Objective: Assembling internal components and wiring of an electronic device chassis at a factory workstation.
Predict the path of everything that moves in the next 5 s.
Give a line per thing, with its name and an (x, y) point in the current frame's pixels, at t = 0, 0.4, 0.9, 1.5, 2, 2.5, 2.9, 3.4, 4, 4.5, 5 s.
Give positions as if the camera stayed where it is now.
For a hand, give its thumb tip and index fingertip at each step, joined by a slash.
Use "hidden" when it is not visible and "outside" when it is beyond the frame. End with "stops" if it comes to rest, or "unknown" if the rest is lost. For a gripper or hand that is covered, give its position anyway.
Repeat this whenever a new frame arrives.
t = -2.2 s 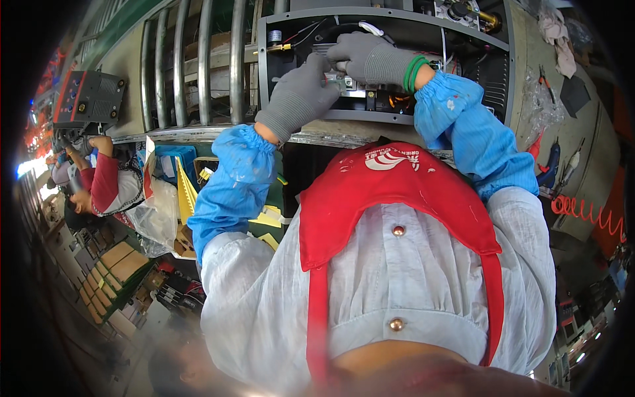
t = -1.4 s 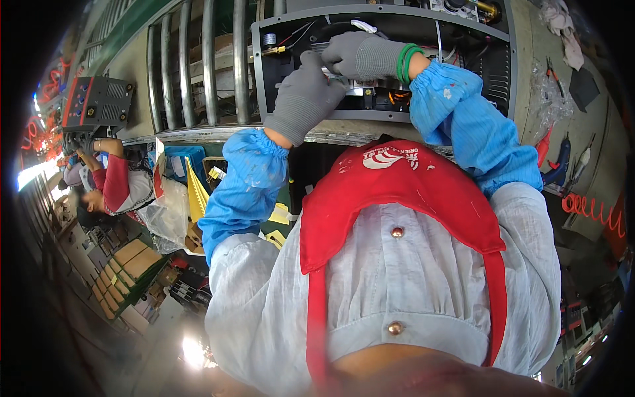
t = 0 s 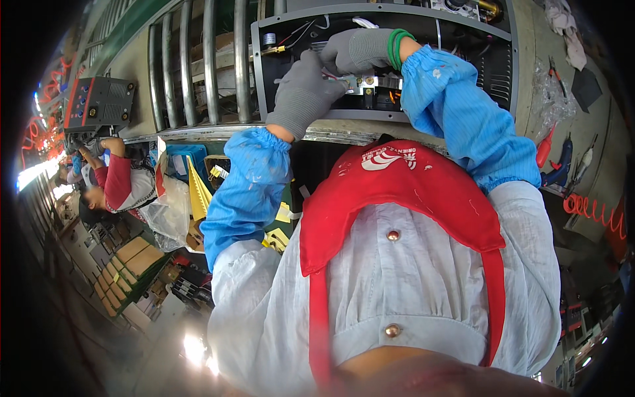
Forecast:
small green circuit board with wires: (346, 84) (346, 82) (341, 85) (344, 87) (344, 85) (344, 83) (335, 81) (329, 83) (333, 85) (341, 76) (338, 79)
left hand: (343, 83)/(313, 66) (339, 81)/(311, 64) (334, 83)/(310, 70) (339, 87)/(314, 73) (336, 85)/(316, 77) (337, 82)/(318, 76) (330, 78)/(315, 75) (327, 82)/(311, 79) (336, 83)/(319, 78) (330, 82)/(321, 79) (306, 82)/(297, 80)
right hand: (345, 67)/(336, 67) (345, 69)/(335, 65) (341, 69)/(333, 66) (344, 71)/(332, 70) (347, 70)/(336, 71) (347, 64)/(338, 63) (342, 64)/(328, 65) (333, 65)/(322, 68) (328, 67)/(326, 63) (507, 103)/(508, 79) (584, 167)/(580, 162)

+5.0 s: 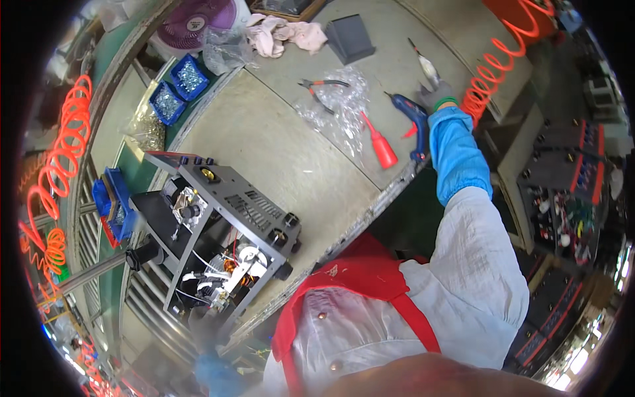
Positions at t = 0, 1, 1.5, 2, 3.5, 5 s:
grey pneumatic screwdriver: (431, 75) (446, 92) (208, 334) (198, 331) (174, 318) (160, 301)
orange coiled air hose: (496, 62) (509, 49) outside outside (150, 357) (155, 336)
left hand: (212, 310)/(209, 313) (218, 305)/(215, 306) (219, 295)/(210, 288) (218, 291)/(212, 284) (208, 287)/(212, 285) (173, 361)/(159, 360)
right hand: (439, 78)/(434, 79) (467, 90)/(432, 57) (209, 340)/(181, 312) (198, 334)/(183, 326) (192, 337)/(177, 331) (188, 329)/(177, 320)

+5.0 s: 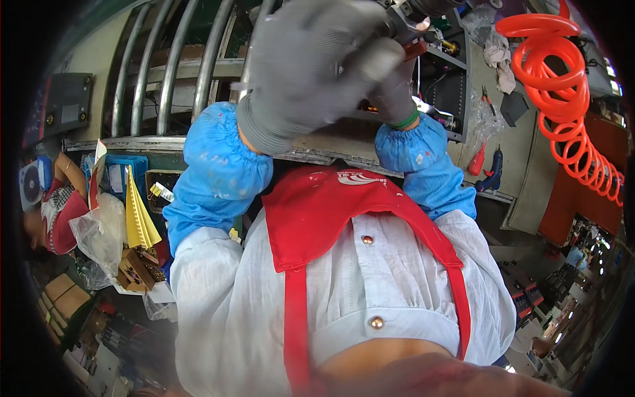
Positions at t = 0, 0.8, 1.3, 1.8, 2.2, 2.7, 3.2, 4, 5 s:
grey pneumatic screwdriver: (409, 17) (397, 10) (389, 20) (365, 31) (369, 28) (444, 47) (494, 131) hidden hidden
orange coiled air hose: (558, 94) (559, 103) (558, 105) (556, 91) (557, 83) (577, 143) (563, 160) (537, 138) (537, 138)
left hand: (382, 37)/(369, 1) (387, 42)/(359, 9) (357, 41)/(341, 29) (310, 76)/(307, 70) (310, 69)/(311, 68) (307, 68)/(307, 69) (305, 77)/(307, 74) (208, 109)/(204, 104) (220, 217)/(218, 212)
right hand: (337, 56)/(348, 36) (326, 48)/(338, 33) (336, 48)/(347, 41) (320, 60)/(323, 56) (323, 58)/(329, 46) (374, 47)/(378, 22) (474, 138)/(472, 143) (407, 47)/(404, 35) (340, 42)/(336, 27)

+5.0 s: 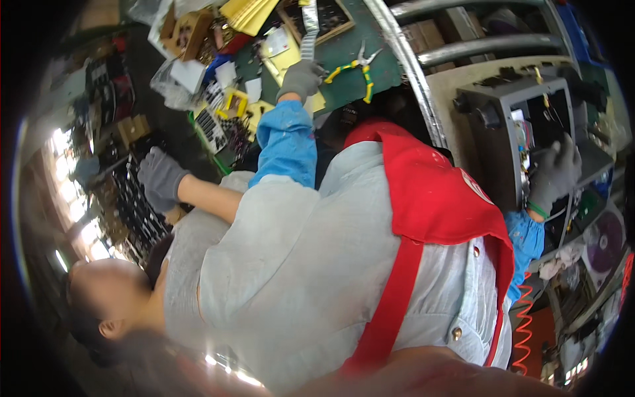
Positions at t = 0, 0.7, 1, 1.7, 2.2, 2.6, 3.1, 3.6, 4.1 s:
left hand: (317, 81)/(318, 76) (346, 23)/(361, 22) (538, 119)/(527, 121) (524, 105)/(511, 104) (510, 110)/(502, 98) (498, 113)/(493, 99) (493, 106)/(491, 99) (497, 106)/(494, 104) (501, 108)/(497, 106)
right hand: (554, 139)/(563, 132) (540, 135)/(544, 129) (552, 164)/(555, 160) (530, 110)/(531, 104) (522, 112)/(517, 107) (521, 116)/(516, 107) (520, 118)/(514, 111) (519, 123)/(514, 115) (520, 124)/(514, 116)

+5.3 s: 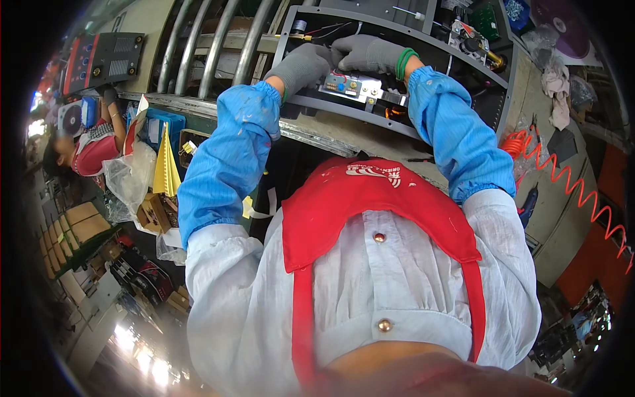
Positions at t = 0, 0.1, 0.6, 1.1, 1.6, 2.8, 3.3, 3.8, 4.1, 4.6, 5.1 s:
grey pneumatic screwdriver: hidden hidden hidden hidden hidden hidden hidden hidden hidden (476, 163) (489, 184)
orange coiled air hose: (564, 179) (564, 179) (564, 179) (564, 179) (564, 179) (564, 179) (564, 179) (564, 179) (564, 179) (564, 179) (573, 193)
right hand: (343, 69)/(340, 65) (343, 68)/(343, 65) (344, 69)/(339, 67) (343, 68)/(341, 66) (343, 68)/(339, 62) (343, 67)/(337, 65) (343, 68)/(337, 65) (340, 69)/(333, 66) (340, 65)/(337, 56) (484, 162)/(487, 176) (492, 186)/(487, 175)

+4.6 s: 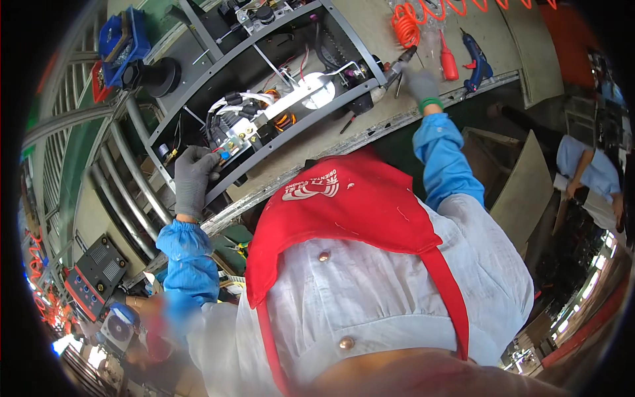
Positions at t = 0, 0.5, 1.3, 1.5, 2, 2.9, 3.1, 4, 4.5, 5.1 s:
grey pneumatic screwdriver: (394, 72) (418, 78) (204, 112) (209, 103) (203, 145) (154, 127) (162, 133) (184, 85) (191, 123) (179, 120)
orange coiled air hose: (442, 12) (462, 8) (371, 258) (316, 307) (169, 280) (113, 197) (107, 234) (178, 134) (147, 255) (162, 210)
left hand: (215, 154)/(214, 155) (215, 156)/(214, 159) (219, 154)/(217, 144) (219, 154)/(218, 146) (216, 146)/(219, 139) (216, 132)/(215, 134) (218, 134)/(216, 134) (210, 148)/(210, 134) (210, 144)/(212, 137) (211, 141)/(211, 135)
right hand: (397, 65)/(415, 71) (420, 77)/(409, 72) (184, 177)/(182, 172) (189, 174)/(184, 170) (206, 196)/(174, 195) (175, 183)/(160, 175) (185, 192)/(171, 186) (195, 157)/(168, 145) (210, 185)/(177, 177) (198, 181)/(167, 172)

